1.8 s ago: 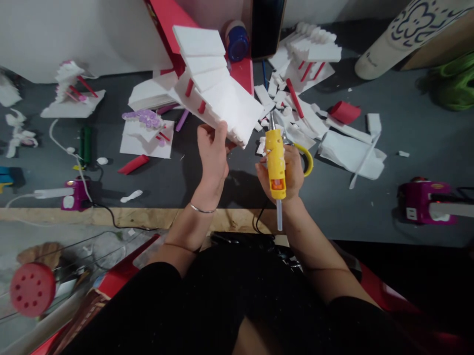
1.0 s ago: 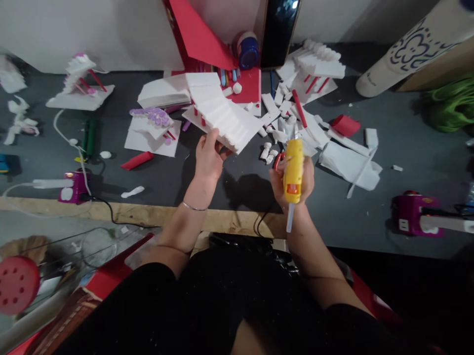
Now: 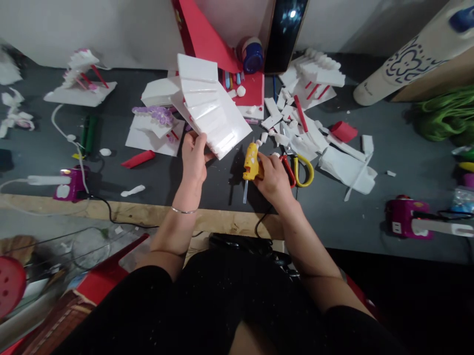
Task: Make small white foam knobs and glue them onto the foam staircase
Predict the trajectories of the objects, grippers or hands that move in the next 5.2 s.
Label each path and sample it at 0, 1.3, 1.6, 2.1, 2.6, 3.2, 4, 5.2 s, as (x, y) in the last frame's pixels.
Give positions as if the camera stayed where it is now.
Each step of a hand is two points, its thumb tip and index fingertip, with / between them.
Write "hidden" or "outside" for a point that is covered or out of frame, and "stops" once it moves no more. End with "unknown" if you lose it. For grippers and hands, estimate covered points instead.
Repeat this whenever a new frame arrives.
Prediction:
white foam staircase: (210, 108) (261, 107) (269, 102) (284, 69) (287, 63) (267, 65) (254, 73) (251, 78)
yellow hot glue gun: (252, 163) (243, 168) stops
left hand: (208, 129)/(202, 135) (248, 153)/(247, 152) (249, 147)/(250, 149) (259, 122)/(257, 125) (266, 133)/(277, 111) (257, 134)/(266, 121) (249, 140)/(260, 126) (245, 139)/(257, 126)
right hand: (255, 174)/(253, 153) (269, 144)/(261, 154) (273, 141)/(265, 155) (286, 113)/(277, 132) (292, 113)/(283, 127) (283, 116)/(277, 128) (280, 123)/(275, 137) (280, 124)/(278, 137)

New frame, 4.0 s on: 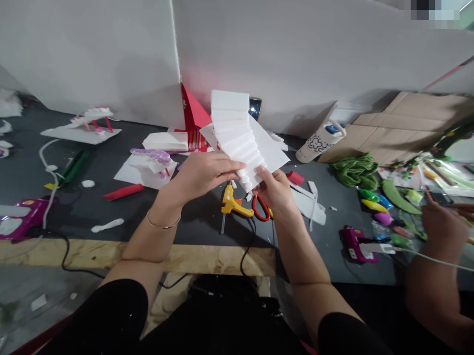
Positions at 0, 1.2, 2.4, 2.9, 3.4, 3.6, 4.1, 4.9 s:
white foam staircase: (238, 138) (237, 140) (239, 137) (235, 139) (235, 140) (236, 138) (235, 139) (259, 123)
left hand: (237, 176)/(243, 167) (234, 174)/(241, 167) (240, 177)/(242, 165) (237, 175)/(242, 171) (238, 175)/(241, 172) (237, 177)/(243, 171) (235, 174)/(243, 170) (232, 161)/(224, 176)
right hand: (256, 166)/(254, 176) (256, 166)/(256, 176) (258, 166)/(256, 178) (257, 167)/(254, 177) (254, 167)/(253, 177) (256, 166)/(254, 177) (256, 166)/(254, 177) (263, 159)/(257, 167)

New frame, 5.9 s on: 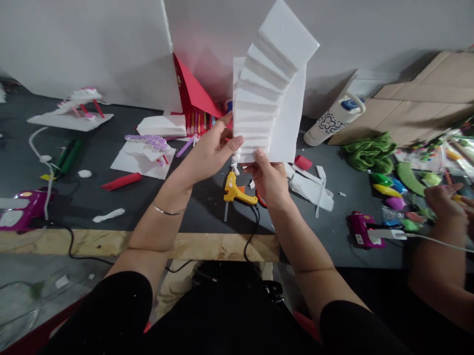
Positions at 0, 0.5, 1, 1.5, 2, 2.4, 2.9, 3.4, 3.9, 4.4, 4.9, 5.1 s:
white foam staircase: (267, 94) (243, 115) (208, 178) (205, 180) (210, 177) (213, 177) (214, 181) (214, 178) stops
soft white foam clay piece: hidden hidden hidden (242, 176) (242, 176) (242, 176) (242, 176) (242, 176) (242, 175) (257, 162) (268, 156) (274, 154)
left hand: (243, 134)/(247, 118) (222, 125)/(226, 129) (193, 184)/(190, 183) (192, 184)/(190, 182) (197, 179)/(194, 174) (198, 182)/(194, 175) (202, 180)/(199, 180) (203, 175)/(198, 177) (194, 166)/(189, 172) (192, 165)/(188, 170) (192, 170)/(190, 172) (192, 171)/(189, 172)
right hand: (254, 149)/(249, 151) (237, 166)/(232, 168) (245, 191)/(243, 193) (244, 201)/(242, 193) (251, 202)/(253, 203) (253, 194)/(251, 193) (258, 193)/(256, 196) (257, 184)/(253, 186) (247, 175)/(242, 174) (257, 164)/(254, 163) (267, 159)/(268, 159) (273, 158)/(274, 155)

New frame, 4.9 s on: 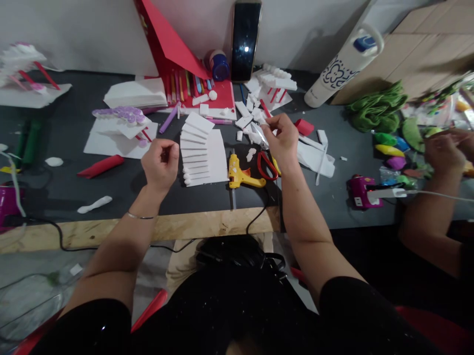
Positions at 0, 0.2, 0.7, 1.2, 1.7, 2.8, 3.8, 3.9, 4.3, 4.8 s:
soft white foam clay piece: (263, 120) (269, 117) (258, 133) (240, 132) (240, 137) (236, 144) (238, 137) (237, 138) (240, 136) (246, 132)
left hand: (176, 146)/(174, 148) (176, 147)/(174, 149) (179, 148)/(177, 150) (182, 151)/(180, 154) (198, 160)/(198, 165) (229, 147)/(229, 151) (237, 145)/(229, 143) (237, 146)/(228, 143) (237, 137)/(231, 143) (245, 135)/(235, 138)
right hand: (262, 126)/(262, 126) (268, 124)/(269, 121) (254, 133)/(249, 130) (239, 136)/(242, 139) (241, 139)/(247, 146) (232, 147)/(234, 146) (233, 145)/(233, 139) (232, 146)/(233, 140) (233, 145)/(233, 139) (233, 140)/(238, 136)

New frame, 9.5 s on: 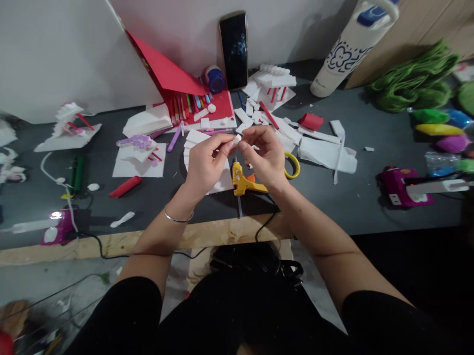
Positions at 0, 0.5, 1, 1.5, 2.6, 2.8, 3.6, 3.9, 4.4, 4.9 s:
yellow hot glue gun: (239, 179) (239, 179) (239, 179) (239, 179) (239, 179) (239, 179) (239, 179) (239, 179) (238, 165) (234, 172)
soft white foam clay piece: (238, 139) (238, 142) (239, 141) (238, 142) (234, 160) (227, 164) (228, 164) (231, 192) (229, 185) (202, 205)
left hand: (236, 142)/(237, 143) (238, 142)/(238, 147) (241, 143)/(234, 146) (235, 140)/(230, 147) (216, 166)/(208, 173) (219, 162)/(210, 170) (212, 163)/(207, 157) (217, 194)/(212, 196) (209, 187)/(212, 186) (188, 203)/(190, 203)
right hand: (239, 144)/(240, 139) (236, 147)/(236, 141) (238, 142)/(238, 144) (237, 147)/(236, 144) (252, 151)/(253, 153) (240, 157)/(242, 150) (242, 166)/(248, 168) (248, 189)/(251, 191) (246, 186)/(246, 188) (222, 206)/(221, 209)

